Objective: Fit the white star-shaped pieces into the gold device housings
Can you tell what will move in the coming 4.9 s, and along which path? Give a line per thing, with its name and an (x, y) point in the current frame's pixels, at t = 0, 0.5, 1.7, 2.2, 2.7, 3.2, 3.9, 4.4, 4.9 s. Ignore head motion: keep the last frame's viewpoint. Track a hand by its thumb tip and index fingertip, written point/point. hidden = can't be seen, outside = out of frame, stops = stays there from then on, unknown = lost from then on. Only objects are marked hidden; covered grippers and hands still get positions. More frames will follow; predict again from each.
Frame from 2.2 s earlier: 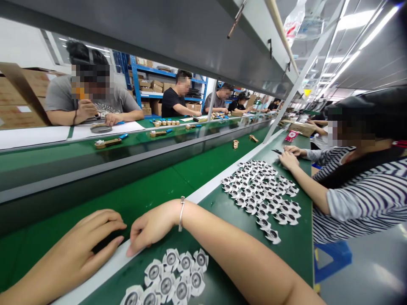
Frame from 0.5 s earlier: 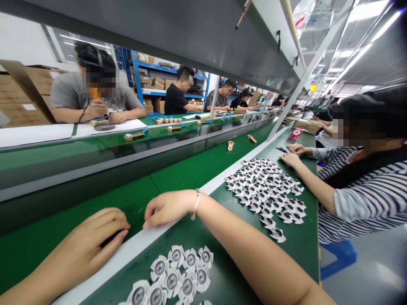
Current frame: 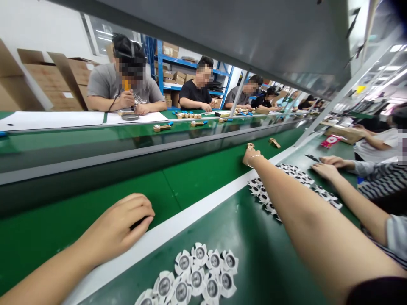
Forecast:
gold device housing: (250, 147) (247, 153) (129, 225) (138, 207) (147, 209) (160, 216) (178, 242) (176, 246) (151, 202)
white star-shaped piece: hidden hidden hidden (198, 255) (201, 245) (194, 264) (189, 258) (186, 262) (160, 206)
right hand: (241, 158)/(245, 153) (244, 159)/(248, 154) (175, 260)/(167, 235) (206, 250)/(205, 256) (205, 233)/(206, 243) (193, 242)/(193, 248) (195, 239)/(200, 231) (195, 243)/(197, 232) (203, 227)/(202, 212)

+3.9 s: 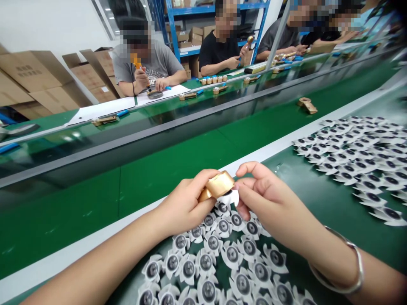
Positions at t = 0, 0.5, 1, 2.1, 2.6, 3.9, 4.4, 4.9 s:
gold device housing: (217, 186) (215, 189) (187, 160) (53, 215) stops
gold device housing: (307, 105) (307, 105) (307, 105) hidden (177, 166) (210, 178) stops
white star-shaped piece: (228, 197) (225, 202) (194, 165) hidden (54, 221) stops
white star-shaped piece: (222, 208) (222, 208) (222, 208) (222, 208) (222, 208) (223, 186) stops
left hand: (212, 197)/(223, 181) (220, 204)/(217, 180) (193, 170)/(186, 157) (188, 163)/(186, 152) (196, 163)/(197, 167) (213, 188)/(210, 193) stops
right hand: (233, 184)/(237, 179) (233, 186)/(234, 180) (240, 177)/(237, 165) (259, 119)/(257, 120) (217, 199)/(206, 196) (230, 180)/(231, 174) (230, 176)/(231, 168) (229, 175)/(231, 168)

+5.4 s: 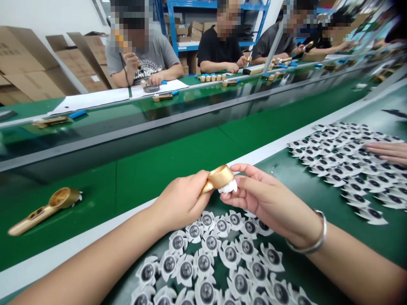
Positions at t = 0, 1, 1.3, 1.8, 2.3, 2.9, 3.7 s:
gold device housing: (218, 178) (181, 158) (179, 160) (135, 183) stops
white star-shaped piece: (228, 186) hidden hidden hidden hidden hidden (120, 212)
left hand: (210, 190)/(207, 191) (182, 166)/(173, 163) (185, 165)/(176, 149) (186, 166)/(179, 152) (187, 166)/(181, 153) (188, 165)/(187, 156) outside
right hand: (231, 177)/(231, 169) (248, 160)/(248, 163) (250, 164)/(255, 165) (248, 196)/(240, 193) (253, 206)/(245, 204) (241, 196)/(237, 193) (232, 218)/(227, 209)

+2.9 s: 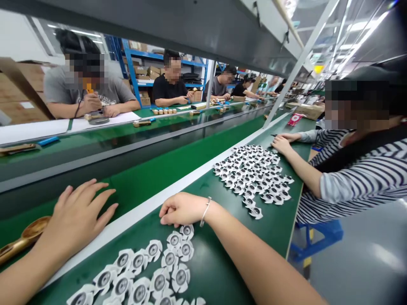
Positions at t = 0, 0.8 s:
right hand: (163, 225)/(164, 222) (141, 252)/(145, 243)

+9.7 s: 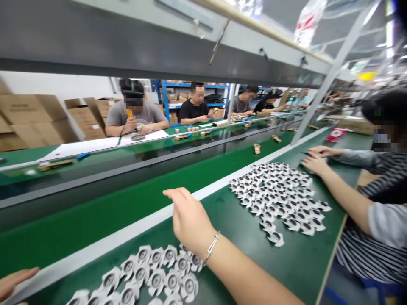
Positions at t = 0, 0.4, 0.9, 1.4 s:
right hand: (177, 209)/(163, 194) (193, 197)/(188, 174) (208, 170)/(211, 168) unknown

